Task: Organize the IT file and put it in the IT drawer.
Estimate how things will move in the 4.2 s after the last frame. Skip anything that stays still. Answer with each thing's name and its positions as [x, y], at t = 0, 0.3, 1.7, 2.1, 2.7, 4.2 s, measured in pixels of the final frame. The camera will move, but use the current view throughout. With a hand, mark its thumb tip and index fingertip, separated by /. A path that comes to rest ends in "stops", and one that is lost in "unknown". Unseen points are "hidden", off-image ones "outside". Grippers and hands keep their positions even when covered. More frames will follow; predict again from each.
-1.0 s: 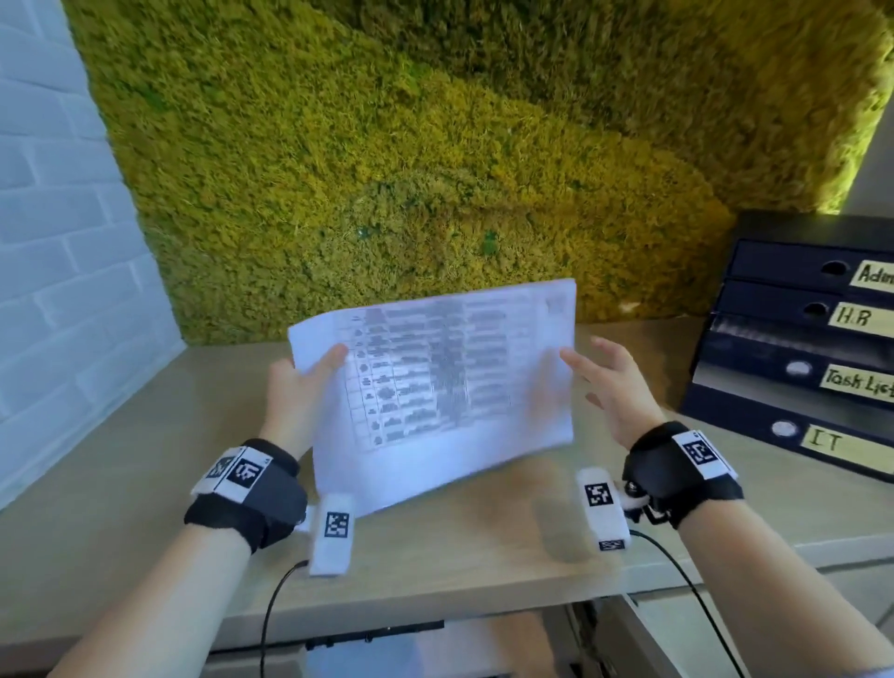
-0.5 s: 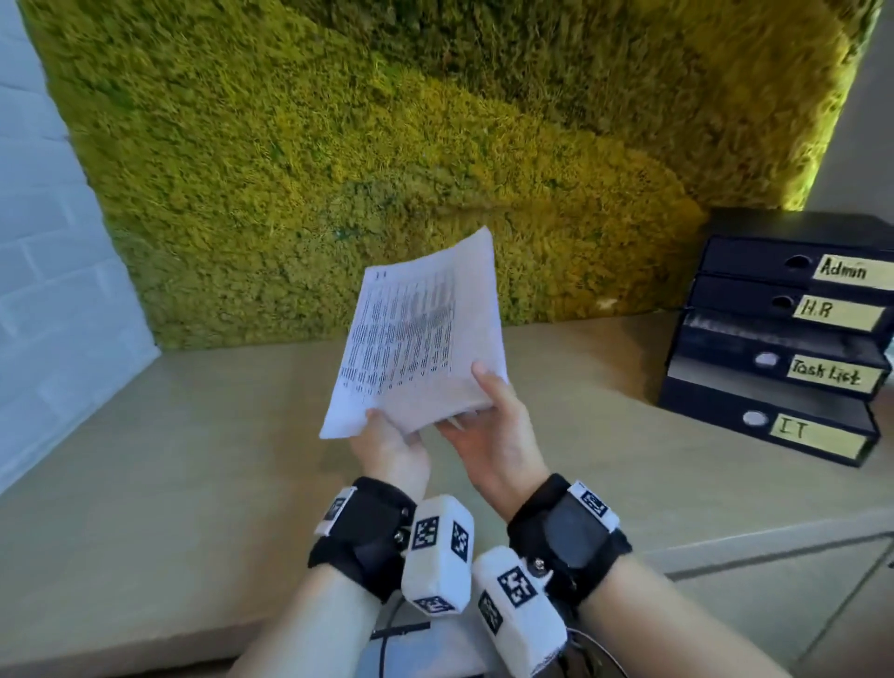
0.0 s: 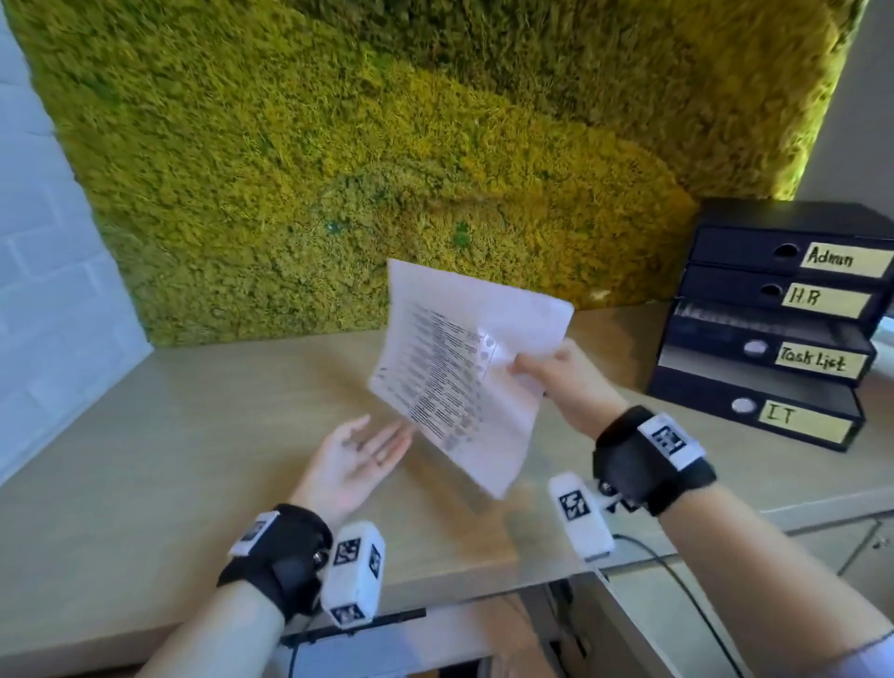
stack of printed white papers: [464, 370] [492, 356] outside [832, 375] [746, 351] hidden
dark blue drawer labeled Task List: [764, 350] [764, 350] [764, 350] [773, 343] hidden [759, 328]
dark blue drawer labeled IT: [751, 407] [751, 407] [751, 407] [751, 407] hidden [752, 349]
left hand: [376, 422]/[378, 415] [359, 347]/[342, 326] [770, 381]/[788, 375] unknown
right hand: [509, 368]/[502, 355] [578, 327]/[562, 308] outside [831, 340]/[797, 367] [872, 320]/[821, 336] [735, 367]/[737, 370]

